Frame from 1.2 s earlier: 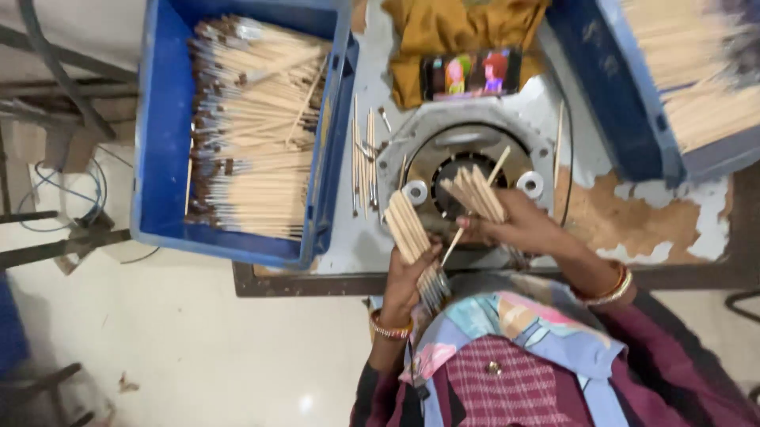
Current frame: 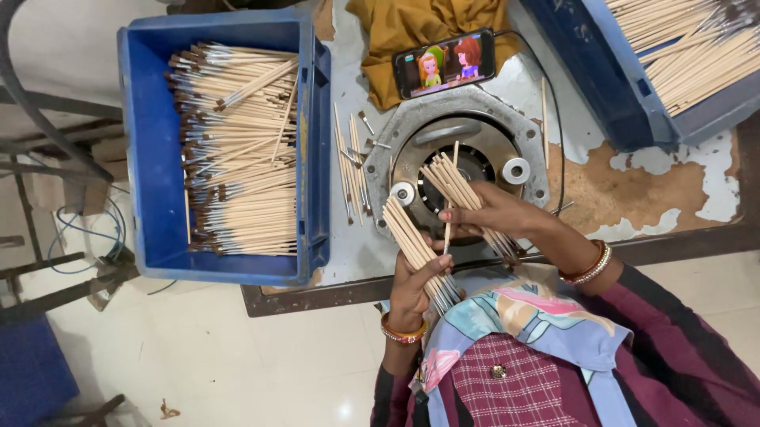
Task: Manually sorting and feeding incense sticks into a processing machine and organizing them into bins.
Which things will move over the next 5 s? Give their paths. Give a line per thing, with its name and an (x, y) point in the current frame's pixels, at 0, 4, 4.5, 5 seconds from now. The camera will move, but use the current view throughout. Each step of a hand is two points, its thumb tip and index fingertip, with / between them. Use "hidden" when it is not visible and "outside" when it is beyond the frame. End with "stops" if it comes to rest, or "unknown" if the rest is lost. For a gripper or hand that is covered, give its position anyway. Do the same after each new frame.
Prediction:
large bundle of wooden-handled paintbrushes: (422, 255) (182, 210) (403, 278) (395, 287)
left hand: (444, 259)/(430, 242) (159, 187)/(134, 190) (397, 252)/(391, 229) (403, 270)/(397, 251)

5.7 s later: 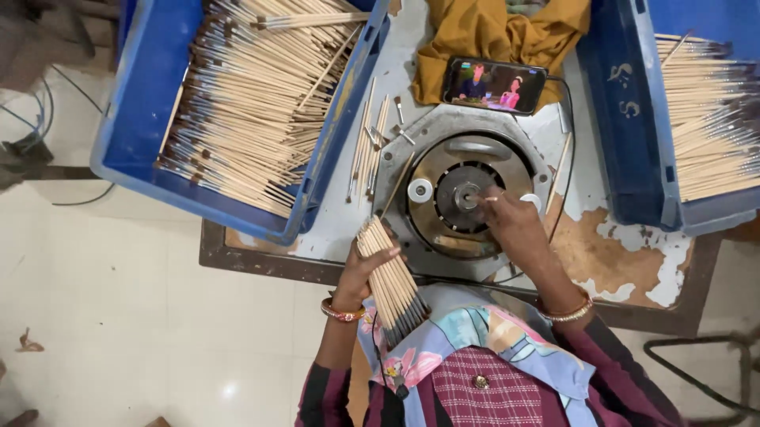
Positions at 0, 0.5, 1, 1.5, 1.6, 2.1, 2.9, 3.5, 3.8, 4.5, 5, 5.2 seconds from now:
large bundle of wooden-handled paintbrushes: (391, 279) (405, 274) (393, 279) (417, 281) (395, 266) (404, 281) (397, 284) (402, 283) (404, 277) (394, 292) (405, 268) (400, 279)
small bunch of wooden-handled paintbrushes: (487, 199) (441, 241) (487, 204) (471, 252) (529, 230) (486, 210) (482, 211) (490, 212) (488, 228) (483, 218) (510, 210) (488, 214)
left hand: (392, 252)/(386, 235) (425, 265)/(415, 238) (401, 260)/(390, 239) (437, 267)/(428, 236) (403, 236)/(392, 224) (410, 264)/(403, 243) (400, 263)/(395, 245) (404, 256)/(401, 243) (414, 262)/(405, 240) (401, 268)/(394, 251) (406, 245)/(402, 237) (395, 255)/(392, 243)
right hand: (486, 209)/(486, 199) (455, 237)/(450, 226) (486, 209)/(487, 198) (469, 265)/(469, 249) (508, 249)/(513, 237) (483, 220)/(478, 207) (488, 213)/(480, 191) (497, 215)/(492, 199) (477, 226)/(471, 205) (486, 217)/(477, 201) (508, 233)/(503, 209) (489, 218)/(483, 200)

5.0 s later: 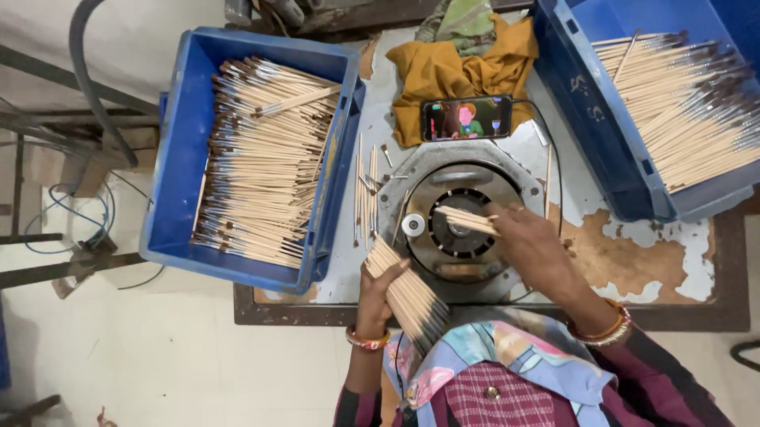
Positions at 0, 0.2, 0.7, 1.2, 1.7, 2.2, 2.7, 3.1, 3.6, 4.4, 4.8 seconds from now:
large bundle of wooden-handled paintbrushes: (406, 293) (404, 305) (412, 301) (411, 296) (413, 311) (417, 292) (401, 307) (413, 293) (409, 297) (410, 297) (414, 293)
small bunch of wooden-handled paintbrushes: (489, 225) (476, 233) (475, 264) (470, 231) (483, 235) (453, 277) (468, 230) (475, 261) (474, 233) (477, 233) (496, 239)
left hand: (404, 271)/(401, 264) (397, 282)/(393, 271) (426, 287)/(411, 261) (417, 285)/(410, 272) (418, 290)/(412, 274) (438, 292)/(433, 267) (407, 289)/(397, 268) (431, 285)/(420, 259) (415, 284)/(406, 269) (419, 283)/(413, 271) (429, 286)/(420, 264)
right hand: (491, 247)/(482, 226) (477, 236)/(469, 220) (469, 275)/(462, 255) (470, 237)/(458, 219) (486, 234)/(478, 216) (460, 278)/(455, 264) (472, 230)/(460, 213) (472, 274)/(464, 254) (472, 243)/(458, 220) (474, 239)/(462, 222) (484, 261)/(477, 236)

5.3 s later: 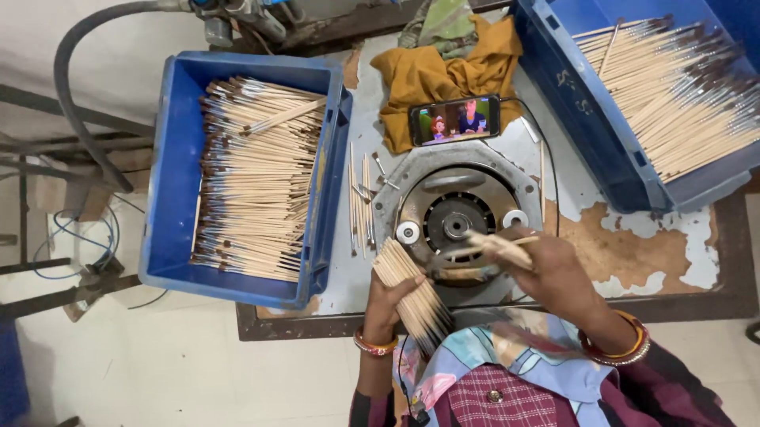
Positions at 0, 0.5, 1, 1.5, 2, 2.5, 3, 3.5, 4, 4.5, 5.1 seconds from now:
large bundle of wooden-handled paintbrushes: (412, 293) (406, 305) (412, 311) (416, 298) (408, 305) (411, 301) (414, 304) (414, 303) (418, 298) (415, 308) (419, 307)
small bunch of wooden-handled paintbrushes: (511, 251) (476, 232) (482, 240) (455, 283) (475, 235) (491, 251) (464, 243) (484, 234) (460, 277) (478, 239) (490, 237)
left hand: (422, 281)/(411, 261) (414, 295)/(401, 274) (399, 277)/(402, 274) (437, 294)/(424, 269) (405, 289)/(398, 273) (420, 284)/(411, 270) (426, 292)/(413, 272) (402, 276)/(401, 267) (435, 292)/(428, 271) (415, 289)/(406, 274) (418, 282)/(411, 271)
right hand: (488, 269)/(484, 255) (469, 240)/(460, 219) (483, 235)/(469, 219) (451, 282)/(445, 260) (472, 234)/(462, 218) (481, 262)/(467, 238) (462, 246)/(452, 225) (479, 230)/(468, 213) (456, 281)/(444, 261) (470, 238)/(460, 217) (483, 236)/(471, 211)

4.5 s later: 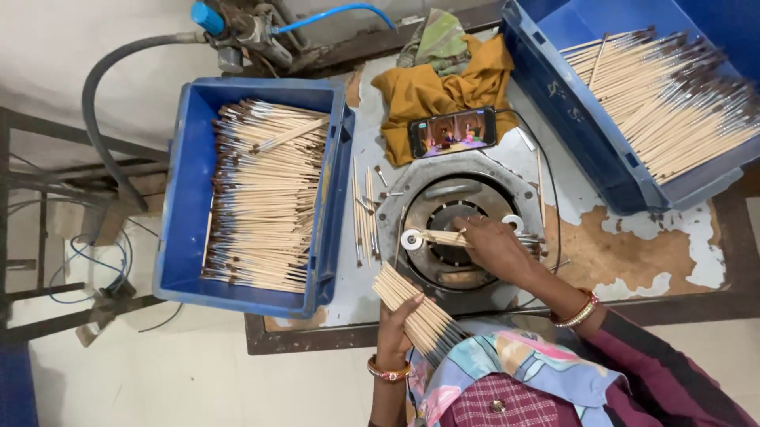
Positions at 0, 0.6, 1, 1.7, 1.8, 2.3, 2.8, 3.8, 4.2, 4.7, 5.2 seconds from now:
large bundle of wooden-handled paintbrushes: (418, 313) (422, 311) (423, 305) (420, 309) (420, 308) (429, 305) (429, 305) (404, 314) (424, 307) (398, 318) (390, 306)
small bunch of wooden-handled paintbrushes: (476, 241) (486, 237) (456, 264) (480, 238) (470, 233) (473, 252) (469, 252) (706, 98) (718, 127) stops
small bunch of wooden-handled paintbrushes: hidden hidden hidden hidden hidden hidden hidden hidden hidden (490, 218) (444, 223)
left hand: (417, 294)/(408, 279) (419, 286)/(413, 276) (435, 292)/(426, 277) (426, 293)/(416, 275) (426, 293)/(416, 275) (441, 300)/(431, 278) (446, 304)/(429, 278) (398, 291)/(393, 277) (431, 292)/(417, 273) (378, 286)/(381, 281) (392, 285)/(383, 272)
right hand: (469, 241)/(459, 221) (481, 238)/(469, 214) (456, 264)/(447, 243) (475, 239)/(465, 222) (474, 243)/(469, 221) (445, 258)/(450, 250) (442, 260)/(450, 260) (645, 133)/(644, 129) (579, 158)/(584, 152) (486, 224)/(495, 222) (450, 230)/(444, 218)

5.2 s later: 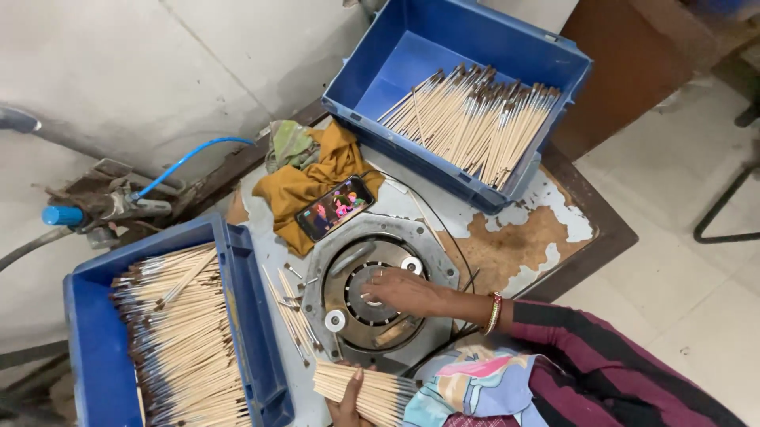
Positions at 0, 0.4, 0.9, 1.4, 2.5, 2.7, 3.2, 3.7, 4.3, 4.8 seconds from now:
large bundle of wooden-handled paintbrushes: (366, 393) (360, 384) (353, 383) (348, 376) (373, 391) (372, 390) (379, 399) (371, 383) (373, 391) (380, 396)
small bunch of wooden-handled paintbrushes: (368, 295) (362, 339) (364, 299) (360, 307) (386, 290) (379, 306) (389, 296) (390, 339) (379, 306) (388, 297)
left hand: (359, 371)/(348, 362) (360, 363)/(346, 353) (360, 357)/(345, 346) (369, 363)/(351, 347) (362, 375)/(356, 364) (371, 373)/(365, 362) (362, 373)/(361, 363) (381, 368)/(368, 354) (374, 371)/(365, 360) (362, 369)/(361, 359)
right hand: (376, 299)/(367, 291) (375, 337)/(374, 326) (375, 300)/(368, 296) (373, 311)/(367, 302) (390, 292)/(373, 283) (380, 321)/(363, 312) (395, 291)/(378, 283) (401, 336)/(388, 326) (382, 316)/(364, 307) (394, 293)/(379, 283)

